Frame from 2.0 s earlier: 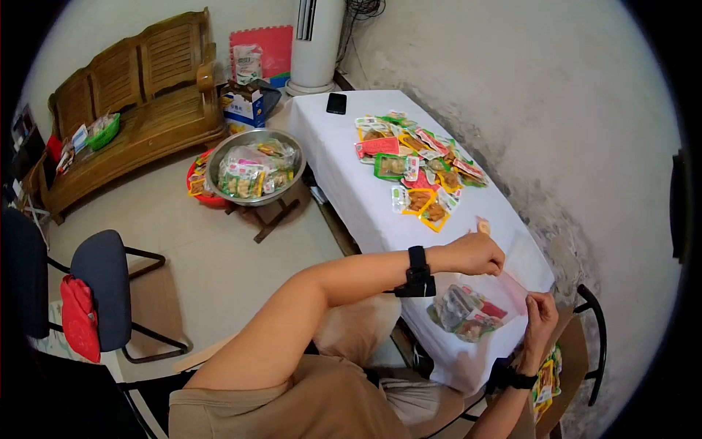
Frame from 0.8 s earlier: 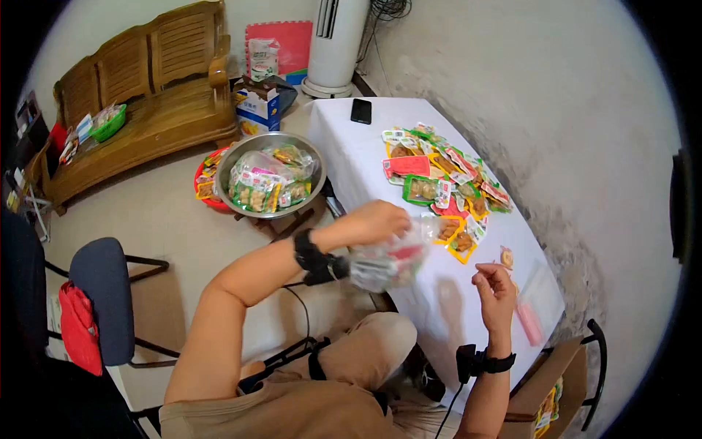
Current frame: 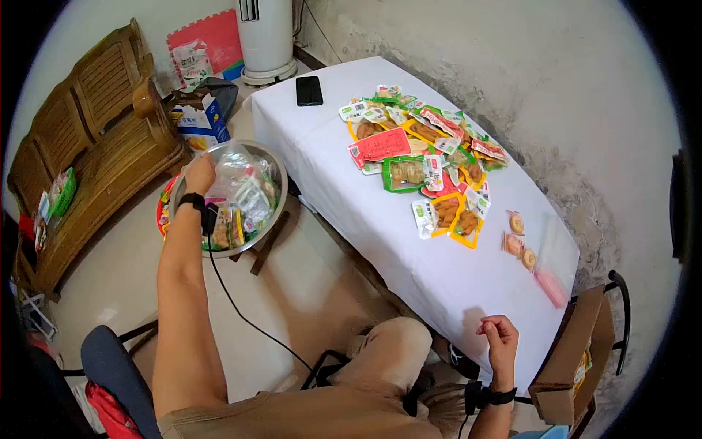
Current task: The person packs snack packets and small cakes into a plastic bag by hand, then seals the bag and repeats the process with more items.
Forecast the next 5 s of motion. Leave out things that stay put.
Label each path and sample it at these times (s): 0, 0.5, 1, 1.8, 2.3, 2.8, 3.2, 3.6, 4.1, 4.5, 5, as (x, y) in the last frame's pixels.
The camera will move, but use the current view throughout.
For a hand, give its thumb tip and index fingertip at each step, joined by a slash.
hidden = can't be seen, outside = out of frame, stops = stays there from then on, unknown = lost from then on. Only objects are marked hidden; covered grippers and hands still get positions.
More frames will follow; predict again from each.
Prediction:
clear zip bag with red seal: hidden hidden hidden hidden hidden hidden hidden (565, 262) (575, 270) (502, 275) (503, 272)
left hand: (215, 162)/(213, 156) (263, 200)/(270, 182) (258, 202)/(261, 184) (464, 286)/(475, 277) (300, 398)/(299, 386) (301, 389)/(291, 385) (309, 359)/(297, 355) (277, 319)/(267, 312) (397, 314)/(403, 308) (458, 300)/(476, 283) (460, 275)/(462, 270)
right hand: (486, 321)/(482, 320) (468, 317)/(468, 312) (502, 322)/(503, 318) (564, 287)/(562, 286) (519, 342)/(538, 314) (498, 370)/(518, 334) (498, 371)/(512, 340) (558, 309)/(567, 295) (581, 296)/(586, 289) (477, 304)/(479, 302) (486, 306)/(486, 305)

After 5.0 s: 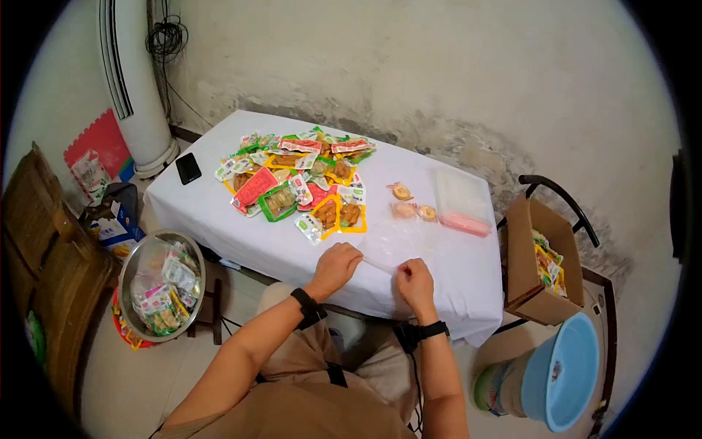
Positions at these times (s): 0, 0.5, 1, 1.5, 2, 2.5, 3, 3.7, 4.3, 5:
clear zip bag with red seal: (397, 236) (396, 243) (398, 243) (403, 247) (401, 241) (405, 244) (396, 243) (413, 251) (420, 255) (428, 262)
yellow snack packet: (351, 211) (351, 211) (351, 211) (357, 231) (356, 257) (342, 268) (353, 278) (391, 258) (423, 254) (441, 266)
left hand: (361, 257)/(360, 253) (366, 255)/(362, 234) (353, 235)/(354, 208) (356, 255)/(354, 237) (347, 253)/(347, 227) (330, 255)/(332, 252) (333, 280)/(336, 272) (373, 266)/(377, 253) (399, 275)/(404, 275) (407, 276)/(412, 266)
right hand: (399, 270)/(400, 269) (398, 266)/(402, 269) (404, 264)/(407, 265) (407, 263)/(408, 263) (410, 256)/(412, 257) (411, 263)/(413, 263) (397, 270)/(400, 269) (394, 274)/(395, 270) (392, 280)/(394, 273) (403, 274)/(409, 259)

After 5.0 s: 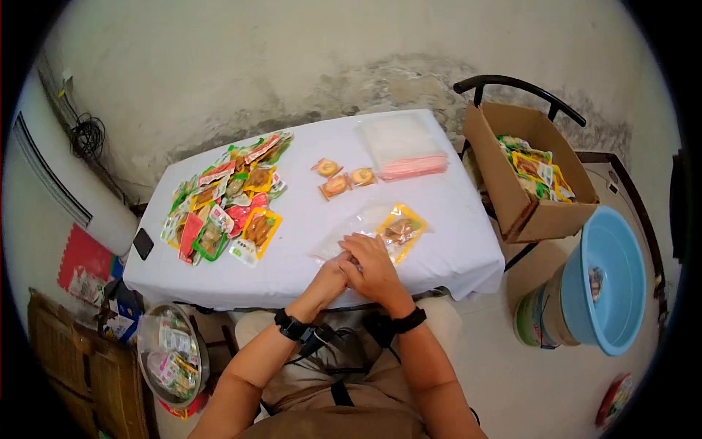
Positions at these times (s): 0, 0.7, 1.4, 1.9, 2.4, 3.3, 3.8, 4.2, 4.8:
clear zip bag with red seal: (373, 235) (358, 246) (372, 240) (373, 237) (377, 235) (373, 233) (349, 254) (354, 252) (359, 251)
green snack packet: (213, 235) (211, 235) (207, 229) (307, 286) (339, 267) (373, 216) (354, 235) stops
left hand: (356, 260)/(361, 245) (224, 250)/(216, 236) (189, 227)/(187, 220) (283, 290)/(290, 279) (315, 271)/(321, 260) (365, 223)/(366, 209) (340, 276)/(347, 273) (356, 280)/(368, 281) (297, 285)/(308, 280)
right hand: (344, 262)/(344, 243) (335, 289)/(338, 260) (347, 275)/(352, 275) (352, 267)/(350, 263) (359, 269)/(354, 261) (351, 276)/(347, 267) (340, 276)/(339, 272) (344, 275)/(346, 270) (350, 280)/(350, 276)

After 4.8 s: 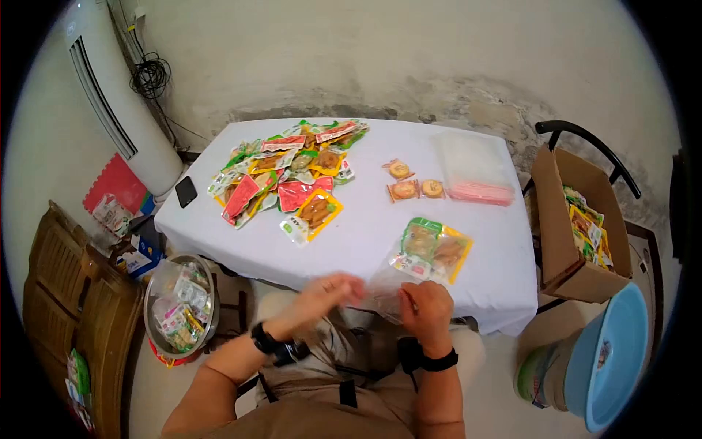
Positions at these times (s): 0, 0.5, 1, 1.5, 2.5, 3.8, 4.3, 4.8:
red snack packet: (301, 193) (300, 193) (301, 188) (358, 260) (387, 309) (456, 256) stops
left hand: (348, 280)/(358, 277) (289, 193)/(280, 190) (280, 204)/(285, 196) (330, 279)/(346, 266) (351, 324)/(370, 312) (383, 309)/(394, 292) (297, 211)/(295, 197) (289, 166)/(289, 162)
right hand: (402, 288)/(405, 285) (397, 284)/(403, 280) (402, 283)/(406, 280) (401, 289)/(405, 287) (419, 285)/(422, 281) (410, 289)/(413, 286) stops

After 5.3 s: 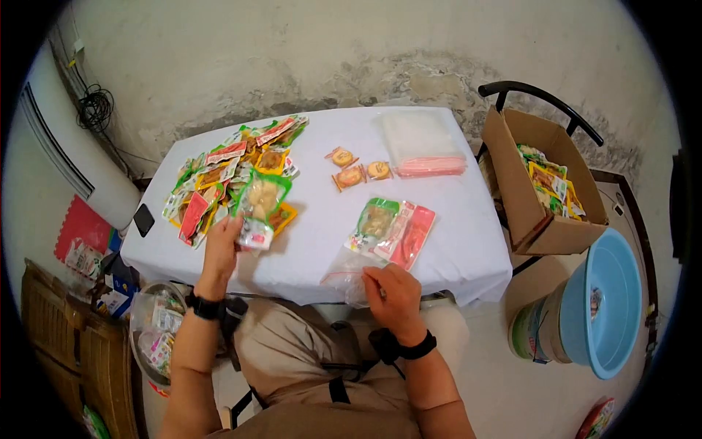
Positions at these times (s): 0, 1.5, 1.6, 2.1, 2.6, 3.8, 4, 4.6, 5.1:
green and white snack packet: (261, 206) (380, 225) (380, 225) (383, 224) (383, 224) hidden hidden hidden hidden
yellow snack packet: (282, 218) (282, 218) (282, 218) (282, 218) (269, 219) (381, 232) (384, 223) stops
left hand: (238, 216)/(248, 215) (364, 257)/(368, 237) (362, 251)/(364, 233) (304, 290)/(308, 274) (257, 238)/(253, 224) (368, 256)/(371, 249) (366, 243)/(368, 243) (318, 288)/(328, 280) (247, 204)/(242, 193)

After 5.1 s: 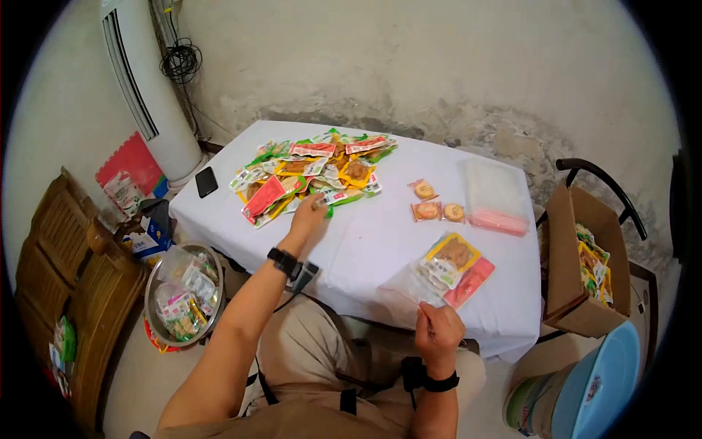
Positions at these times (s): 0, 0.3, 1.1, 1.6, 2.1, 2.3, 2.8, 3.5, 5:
clear zip bag with red seal: (439, 278) (441, 279) (446, 278) (450, 278) (455, 280) (457, 281) (459, 281) (460, 279) (466, 281)
green packet with pale snack: (337, 198) (335, 196) (331, 250) (357, 303) (408, 321) (426, 312) (443, 308) (444, 306) (499, 296)
left hand: (324, 205)/(321, 192) (319, 185)/(321, 182) (321, 259)/(309, 238) (322, 313)/(331, 305) (376, 327)/(384, 325) (391, 313)/(400, 313) (405, 310)/(411, 314) (406, 298)/(414, 303) (453, 311)/(472, 295)
right hand: (420, 309)/(423, 306) (422, 311)/(425, 307) (421, 312)/(425, 308) (424, 311)/(428, 307) (427, 313)/(431, 307) (427, 315)/(432, 306) (428, 315)/(432, 308) (426, 316)/(429, 310) (434, 315)/(439, 308)

